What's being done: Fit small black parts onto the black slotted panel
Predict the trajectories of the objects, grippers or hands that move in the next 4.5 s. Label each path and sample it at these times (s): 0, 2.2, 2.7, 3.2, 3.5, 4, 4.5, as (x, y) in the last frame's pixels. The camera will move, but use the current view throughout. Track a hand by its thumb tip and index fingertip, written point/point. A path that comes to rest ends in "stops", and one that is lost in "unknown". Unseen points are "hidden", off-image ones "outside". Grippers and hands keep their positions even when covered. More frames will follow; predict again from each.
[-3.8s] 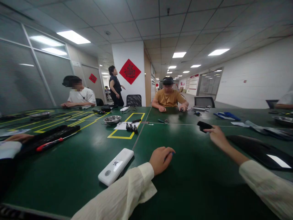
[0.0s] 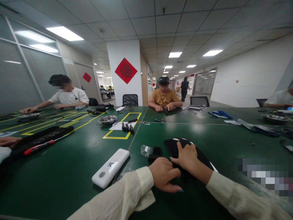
black slotted panel: (190, 159) (180, 168) (180, 168) (180, 168) (178, 168) (179, 170) (183, 174)
left hand: (182, 192)/(178, 176) (174, 174)/(178, 171) (175, 174)/(178, 171) (171, 164)/(175, 160) (162, 147)/(163, 140) (157, 156)/(154, 148) (155, 160)/(156, 139)

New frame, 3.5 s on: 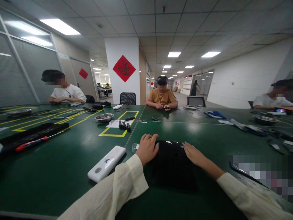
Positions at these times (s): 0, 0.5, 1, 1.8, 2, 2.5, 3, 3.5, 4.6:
small black bracket part: (148, 149) (149, 149) (149, 147) (170, 153) (170, 154) (172, 151) (183, 145) (181, 144) (175, 146)
left hand: (158, 144)/(159, 138) (153, 153)/(150, 145) (151, 157)/(152, 137) (176, 168)/(172, 146) (177, 172)/(174, 148) (170, 163)/(167, 145) (165, 155)/(168, 146) (166, 155)/(169, 147) (168, 156)/(170, 148)
right hand: (184, 148)/(181, 144) (186, 148)/(185, 140) (186, 148)/(186, 138) (176, 160)/(167, 156) (174, 163)/(166, 158) (176, 156)/(172, 147) (184, 142)/(188, 140) (178, 148)/(184, 143) (177, 152)/(177, 148)

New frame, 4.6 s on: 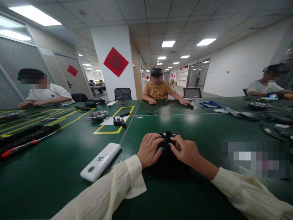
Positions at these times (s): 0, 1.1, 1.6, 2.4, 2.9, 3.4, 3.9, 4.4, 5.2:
black slotted panel: (168, 159) (168, 159) (168, 159) (168, 159) (168, 159) (168, 159) (168, 158) (169, 154) (167, 144)
small black bracket part: (169, 139) (168, 139) (168, 139) (168, 139) (167, 138) (168, 141) (169, 140) (177, 135) (178, 139)
left hand: (161, 149)/(164, 141) (167, 164)/(169, 161) (166, 160)/(168, 159) (166, 160)/(165, 159) (162, 150)/(158, 156) (157, 146)/(157, 147) (157, 143)/(154, 147) (141, 130)/(143, 136) (151, 136)/(150, 144)
right hand: (171, 145)/(171, 140) (182, 139)/(177, 137) (182, 135)/(178, 133) (173, 164)/(165, 164) (170, 150)/(163, 140) (165, 144)/(166, 135) (166, 142)/(164, 134) (175, 135)/(172, 131) (178, 138)/(177, 130)

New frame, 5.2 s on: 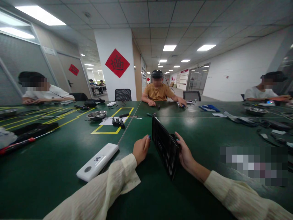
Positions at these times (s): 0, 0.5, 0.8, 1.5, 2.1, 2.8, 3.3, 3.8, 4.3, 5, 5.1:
black slotted panel: (164, 146) (160, 146) (159, 146) (154, 147) (155, 147) (156, 147) (156, 147) (158, 148) stops
small black bracket part: (176, 141) (172, 145) (171, 145) (165, 146) (167, 146) (168, 146) (168, 145) (171, 145) stops
left hand: (149, 138)/(149, 145) (152, 141)/(152, 145) (153, 141)/(151, 144) (151, 142)/(150, 145) (153, 142)/(152, 144) (153, 141)/(152, 147) (153, 141)/(152, 144) (153, 141)/(152, 150) (152, 144)/(153, 145) (153, 142)/(151, 150) (152, 141)/(151, 151)
right hand: (177, 140)/(176, 133) (171, 144)/(169, 137) (171, 146)/(170, 137) (170, 149)/(170, 139) stops

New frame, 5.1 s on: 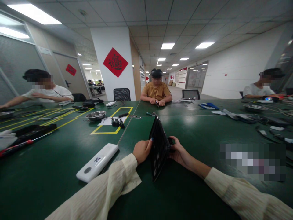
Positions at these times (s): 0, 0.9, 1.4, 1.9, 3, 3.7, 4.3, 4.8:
black slotted panel: (159, 147) (159, 147) (161, 146) (157, 139) stops
left hand: (152, 140)/(151, 150) (153, 141)/(152, 145) (155, 141)/(153, 149) (153, 135)/(154, 143) (153, 136)/(154, 143) (153, 136)/(154, 144) (152, 137)/(153, 143) (151, 137)/(152, 147)
right hand: (170, 147)/(171, 138) (170, 147)/(170, 138) (170, 141)/(171, 138) (169, 136)/(167, 134) stops

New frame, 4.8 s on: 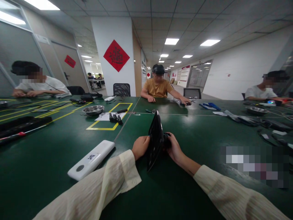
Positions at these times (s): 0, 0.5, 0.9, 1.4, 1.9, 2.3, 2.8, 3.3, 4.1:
left hand: (149, 136)/(150, 145) (150, 138)/(150, 135) (152, 137)/(151, 141) (151, 137)/(150, 137) (152, 136)/(151, 142) (151, 135)/(151, 142) (151, 135)/(151, 137) (152, 136)/(153, 141) (151, 136)/(150, 135)

